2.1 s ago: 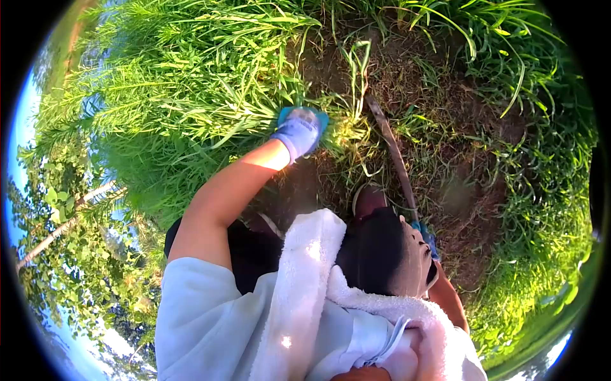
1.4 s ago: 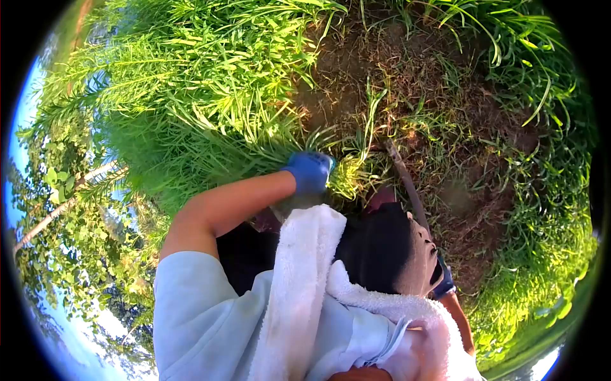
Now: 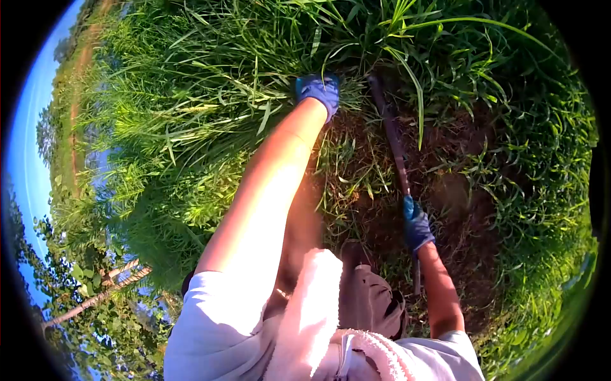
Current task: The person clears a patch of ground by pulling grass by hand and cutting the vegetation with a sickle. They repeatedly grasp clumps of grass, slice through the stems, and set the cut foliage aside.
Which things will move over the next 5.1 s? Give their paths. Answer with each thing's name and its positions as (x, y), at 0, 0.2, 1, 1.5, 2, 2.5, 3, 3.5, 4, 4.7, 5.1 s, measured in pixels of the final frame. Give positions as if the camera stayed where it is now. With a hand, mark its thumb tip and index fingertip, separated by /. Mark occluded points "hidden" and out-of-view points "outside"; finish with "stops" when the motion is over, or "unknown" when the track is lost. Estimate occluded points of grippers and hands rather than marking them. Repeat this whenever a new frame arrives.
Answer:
wooden-handled sickle: (394, 141) (404, 183) (374, 129) (376, 128) (350, 124) (340, 113) (319, 118) (367, 174) (305, 126) (289, 121) (272, 128)
bundle of long grass: (277, 95) (275, 125) (249, 89) (231, 117) (228, 109) (217, 121) (205, 130) (219, 160) (198, 141) (188, 147) (184, 147)
left hand: (333, 86)/(329, 84) (329, 122)/(328, 117) (305, 90)/(298, 64) (280, 129)/(277, 116) (276, 105)/(274, 104) (263, 124)/(261, 116) (246, 135)/(243, 128) (261, 163)/(255, 156) (235, 135)/(235, 118) (228, 144)/(223, 129) (224, 139)/(215, 132)
right hand: (408, 203)/(410, 203) (416, 256)/(416, 254) (390, 168)/(395, 178) (393, 186)/(393, 188) (380, 181)/(388, 190) (377, 174)/(386, 178) (358, 171)/(368, 180) (402, 228)/(410, 227) (336, 174)/(350, 174) (320, 165)/(332, 166) (311, 169)/(326, 170)

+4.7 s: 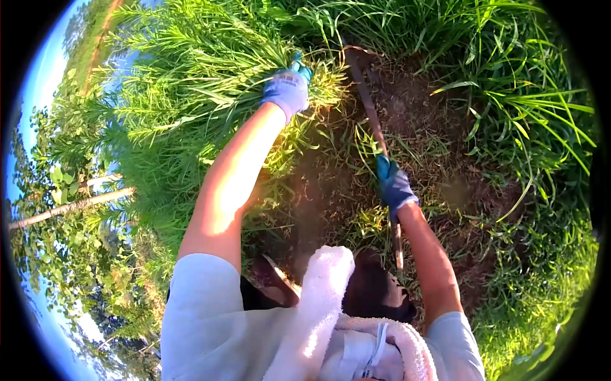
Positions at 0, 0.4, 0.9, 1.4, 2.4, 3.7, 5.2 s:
wooden-handled sickle: (369, 110) (352, 108) (375, 113) (363, 138) (397, 145) (399, 144) (348, 157)
bundle of long grass: (250, 84) (239, 81) (250, 126) (235, 107) (182, 252) hidden hidden
left hand: (299, 101)/(299, 83) (291, 93)/(282, 80) (299, 144)/(294, 130) (287, 122)/(278, 108) (221, 255)/(220, 245) (248, 271)/(254, 267) (262, 217)/(260, 211)
right hand: (383, 168)/(388, 172) (375, 168)/(384, 174) (388, 185)/(395, 190) (386, 205)/(395, 210) (406, 260)/(413, 261) (385, 236)/(395, 237) (269, 140)/(279, 133)

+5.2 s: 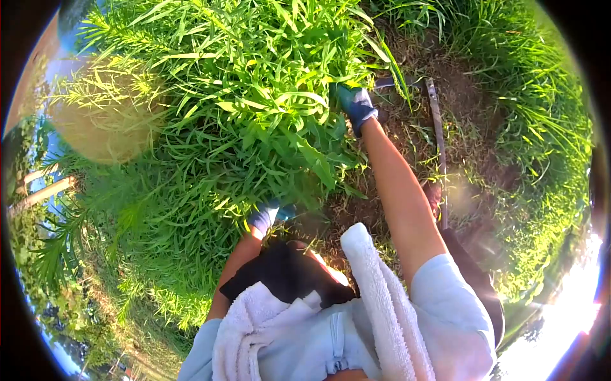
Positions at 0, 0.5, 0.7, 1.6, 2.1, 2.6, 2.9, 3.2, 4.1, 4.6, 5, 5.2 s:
bunch of leafy weeds: (339, 71) (326, 84) (354, 64) (321, 57) (400, 107) (293, 83) (310, 90) (394, 143) (430, 107) stops
weed clump with roots: hidden hidden hidden hidden hidden hidden hidden hidden (312, 16) (339, 103) (276, 27) (278, 40)
left hand: (280, 196)/(275, 189) (277, 200)/(271, 192) (277, 200)/(271, 192) (273, 205)/(271, 195) (269, 207)/(269, 198) (270, 206)/(269, 199) (271, 207)/(270, 199) (271, 206)/(270, 199) (333, 42)/(328, 39) (363, 124)/(358, 118) (307, 45)/(298, 45) (294, 50)/(293, 50)
right hand: (331, 97)/(336, 92) (330, 97)/(334, 93) (337, 100)/(338, 91) (324, 65)/(323, 62) (370, 129)/(374, 125) (308, 98)/(310, 92) (322, 98)/(322, 96) (378, 156)/(374, 155) (405, 125)/(407, 120) stops

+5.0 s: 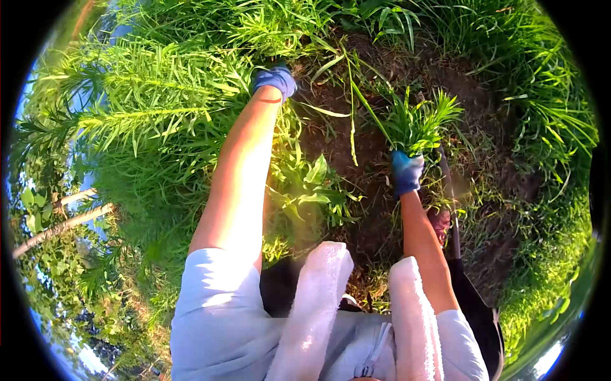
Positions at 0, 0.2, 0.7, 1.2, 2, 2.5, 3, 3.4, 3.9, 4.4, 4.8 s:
wooden-handled sickle: (446, 171) (446, 171) (446, 171) (446, 171) (446, 171) (446, 171) (446, 171) (446, 171) (446, 171) (446, 171) (399, 116)
bunch of leafy weeds: (418, 124) (417, 125) (415, 122) (414, 123) (413, 120) (414, 106) (188, 238) (197, 307) hidden hidden hidden
weed clump with roots: (258, 69) (264, 80) (264, 108) (265, 93) (275, 121) (276, 177) (200, 249) (204, 320) hidden hidden hidden
left hand: (291, 81)/(284, 80) (281, 87)/(282, 87) (303, 107)/(301, 100) (282, 109)/(274, 107) (289, 140)/(284, 137) (292, 196)/(291, 185) (232, 279)/(208, 235) (219, 327)/(205, 323) (210, 329)/(211, 326) (242, 218)/(245, 210) (370, 232)/(372, 217)
right hand: (397, 150)/(399, 145) (398, 150)/(400, 143) (397, 148)/(400, 140) (396, 148)/(398, 141) (395, 148)/(398, 140) (396, 143)/(395, 142) (228, 277)/(214, 262) (260, 292)/(262, 274) (350, 193)/(352, 182) (459, 227)/(462, 222) (447, 205)/(451, 199)

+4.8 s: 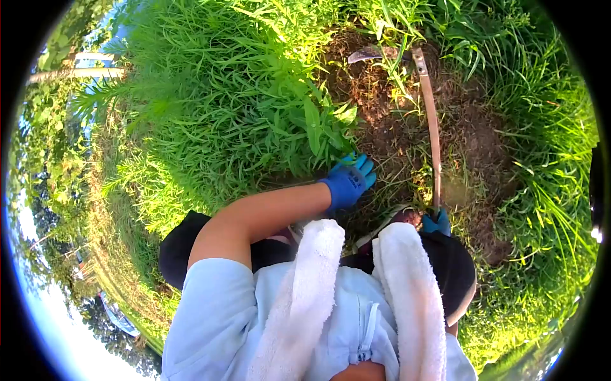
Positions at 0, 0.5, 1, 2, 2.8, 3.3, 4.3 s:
wooden-handled sickle: (432, 114) (388, 130) (398, 141) (356, 108) (342, 114) (397, 151) (385, 129)
bundle of grass and broad leaves: (320, 133) (294, 113) (301, 127) (291, 110) (295, 122) (305, 164) (266, 157)
left hand: (355, 193)/(362, 183) (315, 112)/(320, 93) (315, 117)/(317, 114) (299, 88)/(305, 74) (302, 119)/(303, 108) (317, 173)/(321, 167) (272, 162)/(276, 156)
right hand: (426, 213)/(430, 212) (420, 192)/(417, 201) (425, 206)/(426, 209) (394, 165)/(399, 168) (393, 170)/(401, 173) (437, 214)/(441, 215) (429, 206)/(434, 206)

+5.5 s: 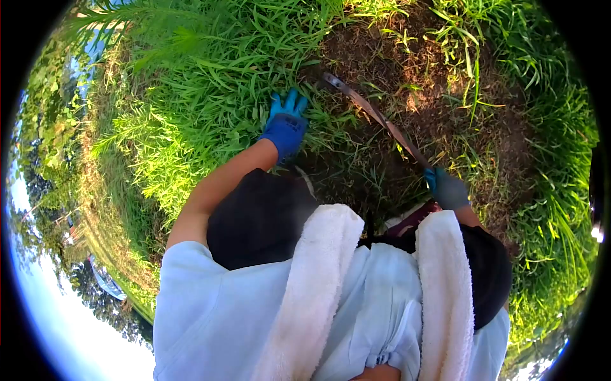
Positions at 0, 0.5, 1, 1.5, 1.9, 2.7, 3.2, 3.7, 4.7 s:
wooden-handled sickle: (380, 118) (449, 148) (388, 123) (491, 86) (418, 53) (386, 47) (445, 93) (358, 51) (319, 57)
bundle of grass and broad leaves: (291, 131) (298, 170) (305, 121) (344, 100) outside (289, 26) (281, 83) (252, 42) (227, 69)
left hand: (298, 129)/(300, 123) (315, 183)/(322, 177) (315, 124)/(322, 115) (355, 111)/(362, 100) (357, 4)/outside (321, 31)/(320, 9) (317, 95)/(316, 88) (280, 43)/(280, 39) (250, 62)/(250, 57)
right hand: (428, 173)/(436, 173) (482, 215)/(485, 218) (439, 184)/(447, 182) (484, 177)/(482, 180) (439, 112)/(443, 111) (419, 111)/(427, 115) (469, 186)/(468, 189) (395, 112)/(402, 116) (366, 108)/(377, 109)

